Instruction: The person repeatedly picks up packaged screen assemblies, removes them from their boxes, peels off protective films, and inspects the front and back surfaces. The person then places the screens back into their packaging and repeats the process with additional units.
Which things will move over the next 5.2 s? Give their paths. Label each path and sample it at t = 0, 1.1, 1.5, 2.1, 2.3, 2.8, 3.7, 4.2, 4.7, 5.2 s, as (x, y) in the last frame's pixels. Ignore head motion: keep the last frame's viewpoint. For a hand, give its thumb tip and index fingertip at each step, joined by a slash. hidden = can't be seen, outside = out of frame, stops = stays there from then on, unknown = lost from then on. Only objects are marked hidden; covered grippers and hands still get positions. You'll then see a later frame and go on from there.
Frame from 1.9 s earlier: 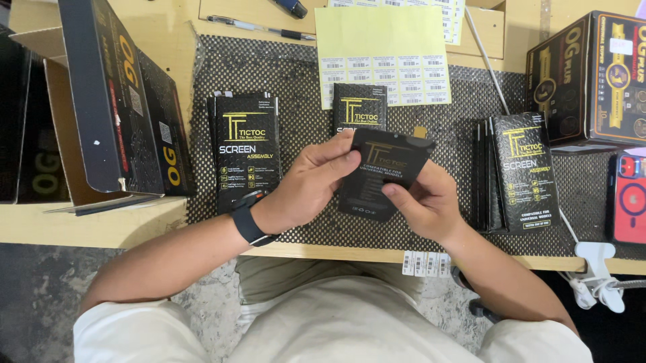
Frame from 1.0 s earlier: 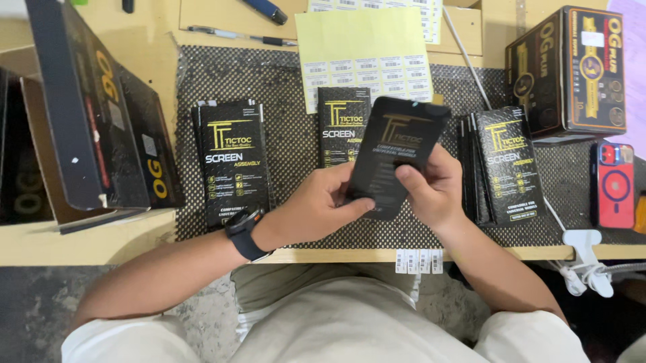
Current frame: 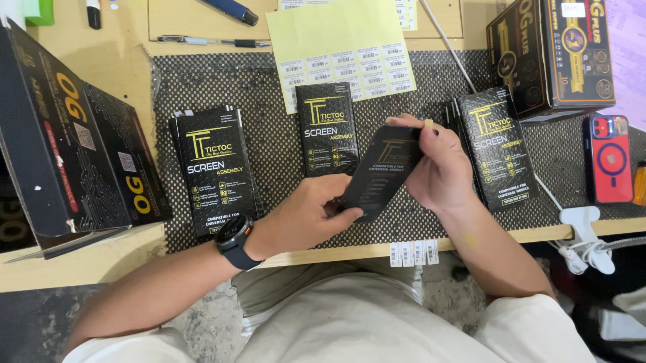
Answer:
phone screen assembly with orange flex cable: (383, 172) (314, 116) (300, 110) (282, 92) (293, 97) (297, 102) (316, 116) (345, 125) (333, 130) (349, 144)
small white barcode sticker: (432, 252) (432, 252) (432, 252) (432, 252) (432, 252) (432, 252) (432, 252) (386, 183) (329, 146) (338, 155)
left hand: (360, 215)/(364, 204) (317, 166)/(343, 136) (300, 171)/(316, 134) (307, 193)/(314, 126) (312, 195)/(326, 133) (318, 195)/(332, 130) (320, 212)/(344, 153) (335, 208)/(338, 146) (331, 208)/(338, 151) (337, 221)/(356, 171)
right hand: (426, 136)/(399, 128) (333, 209)/(330, 157) (345, 215)/(344, 195) (346, 221)/(352, 194) (345, 214)/(358, 198) (343, 207)/(367, 200) (460, 289)/(439, 263) (385, 204)/(408, 200) (316, 157)/(346, 170) (326, 153)/(432, 65)

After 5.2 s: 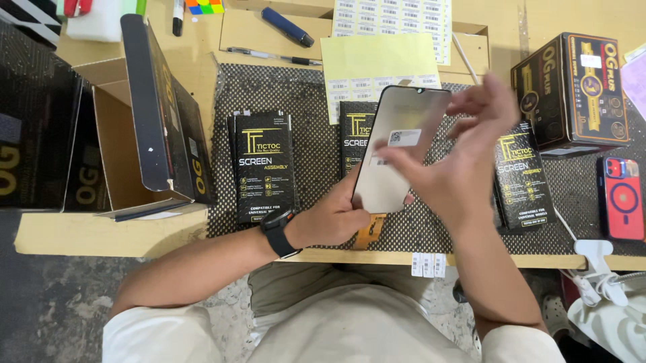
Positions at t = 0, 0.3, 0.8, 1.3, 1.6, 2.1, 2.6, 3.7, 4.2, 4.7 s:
phone screen assembly with orange flex cable: (398, 148) (388, 138) (392, 150) (433, 180) (561, 110) (534, 116) (538, 120) (528, 122) (504, 121) (423, 143)
black TICTOC screen package: (353, 139) (353, 139) (353, 139) (353, 139) (356, 145) (373, 171) (384, 160) (389, 163) (390, 160) (400, 153)
left hand: (375, 220)/(398, 175) (371, 210)/(388, 157) (374, 203)/(393, 158) (398, 236)/(408, 173) (399, 232)/(395, 166) (359, 222)/(382, 204) (379, 206)/(383, 132) (391, 209)/(385, 135) (390, 210)/(382, 132) (391, 203)/(376, 123)
right hand: (377, 154)/(485, 85) (427, 162)/(496, 103) (483, 268)/(425, 203) (428, 209)/(442, 197) (563, 144)/(584, 94) (543, 143)/(553, 80) (534, 148)/(558, 98) (523, 153)/(534, 119) (492, 149)/(507, 120) (444, 191)/(439, 120)

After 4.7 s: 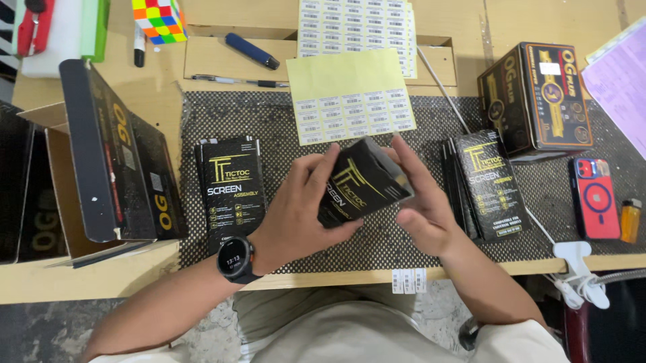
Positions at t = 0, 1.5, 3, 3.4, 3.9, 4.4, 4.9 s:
black TICTOC screen package: (358, 184) (481, 179) (481, 186) stops
black TICTOC screen package: (233, 194) (254, 202) (336, 185) (343, 194) (333, 234) stops
phone screen assembly with orange flex cable: hidden hidden (487, 119) (461, 148) (369, 197) (348, 165) (334, 157)
left hand: (361, 228)/(335, 152) (282, 207)/(262, 160) (358, 227)/(332, 191) (352, 235)/(344, 202) (355, 252)/(377, 239) (338, 217)/(365, 196) (337, 222)/(350, 191)
right hand: (405, 219)/(397, 146) (456, 229)/(512, 172) (546, 127)/(546, 123) (527, 139)/(536, 173) (398, 182)/(390, 162) (347, 206)/(350, 169) (339, 221)/(350, 179)

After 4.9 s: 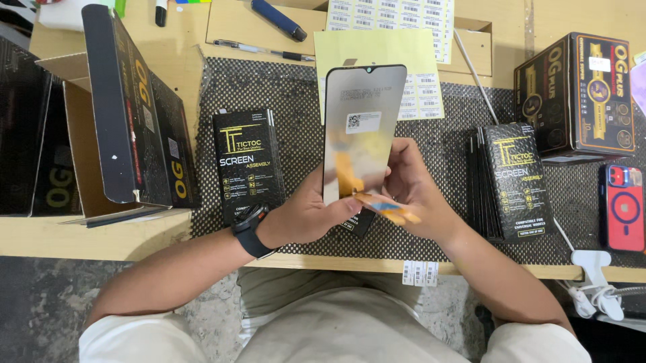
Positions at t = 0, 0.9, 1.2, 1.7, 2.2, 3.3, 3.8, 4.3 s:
phone screen assembly with orange flex cable: (361, 136) (365, 138) (362, 131) (362, 133) (340, 119) (339, 119) (346, 122) (345, 122)
left hand: (359, 204)/(375, 173) (364, 187)/(374, 180) (364, 186)/(370, 180) (365, 185)/(370, 178) (355, 183)/(362, 165) (358, 183)/(366, 159) (362, 183)/(371, 153) (355, 182)/(363, 154)
right hand: (360, 204)/(376, 161) (362, 193)/(366, 166) (365, 189)/(369, 165) (360, 195)/(365, 172) (368, 196)/(382, 177) (362, 194)/(365, 187) stops

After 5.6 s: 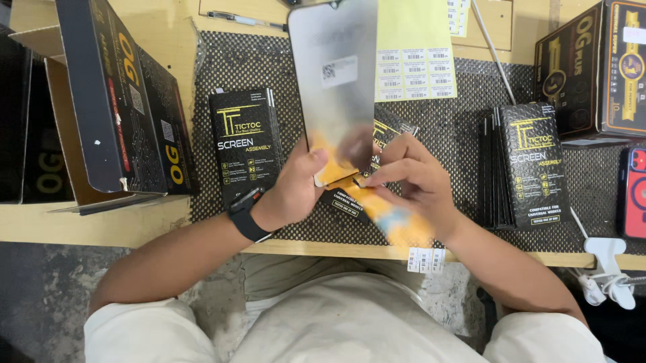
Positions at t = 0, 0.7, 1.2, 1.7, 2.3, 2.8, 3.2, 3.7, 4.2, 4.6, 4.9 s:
phone screen assembly with orange flex cable: (336, 93) (321, 88) (323, 88) (322, 89) (322, 89) (324, 89) (315, 81) (299, 68) (357, 101) (362, 102) (363, 103)
left hand: (334, 156)/(357, 118) (328, 192)/(340, 130) (335, 187)/(371, 118) (328, 186)/(370, 120) (332, 191)/(370, 120) (326, 191)/(372, 121) (323, 181)/(360, 111) (320, 158)/(336, 89) (359, 186)/(376, 134) (358, 186)/(379, 142) (359, 188)/(381, 154)
right hand: (370, 195)/(370, 184) (374, 216)/(354, 201) (373, 211)/(355, 192) (375, 213)/(355, 194) (375, 214)/(355, 199) (378, 210)/(359, 195) (367, 222)/(345, 222) (367, 252)/(340, 240) (364, 237)/(368, 206) (366, 237)/(368, 209) (372, 230)/(370, 211)

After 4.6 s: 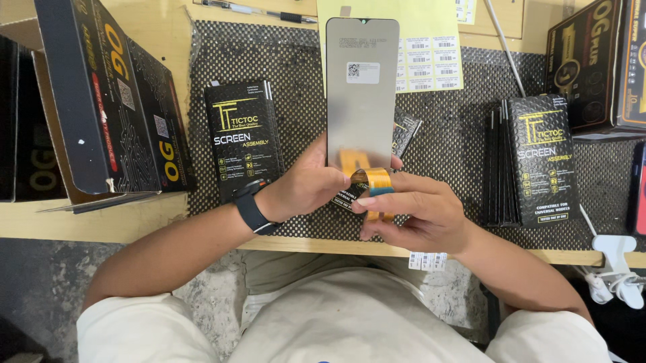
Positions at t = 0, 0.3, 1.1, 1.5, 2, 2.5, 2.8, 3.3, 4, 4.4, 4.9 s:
phone screen assembly with orange flex cable: (361, 96) (362, 96) (363, 94) (364, 94) (364, 95) (368, 96) (366, 94) (369, 97) (445, 112) (453, 119) (457, 128)
left hand: (356, 184)/(379, 137) (357, 186)/(381, 150) (352, 197)/(374, 148) (351, 197)/(374, 146) (355, 197)/(376, 146) (361, 199)/(378, 146) (363, 187)/(378, 145) (355, 172)/(373, 126) (377, 181)/(387, 176) (378, 188)/(392, 179) (387, 211)/(398, 201)
right hand: (365, 236)/(367, 208) (371, 230)/(368, 211) (370, 233)/(363, 208) (375, 228)/(363, 205) (383, 219)/(363, 202) (401, 214)/(382, 196) (401, 209)/(393, 191) (399, 180)/(409, 119) (452, 138)/(454, 92) (573, 116)/(568, 104) (568, 106)/(577, 115)

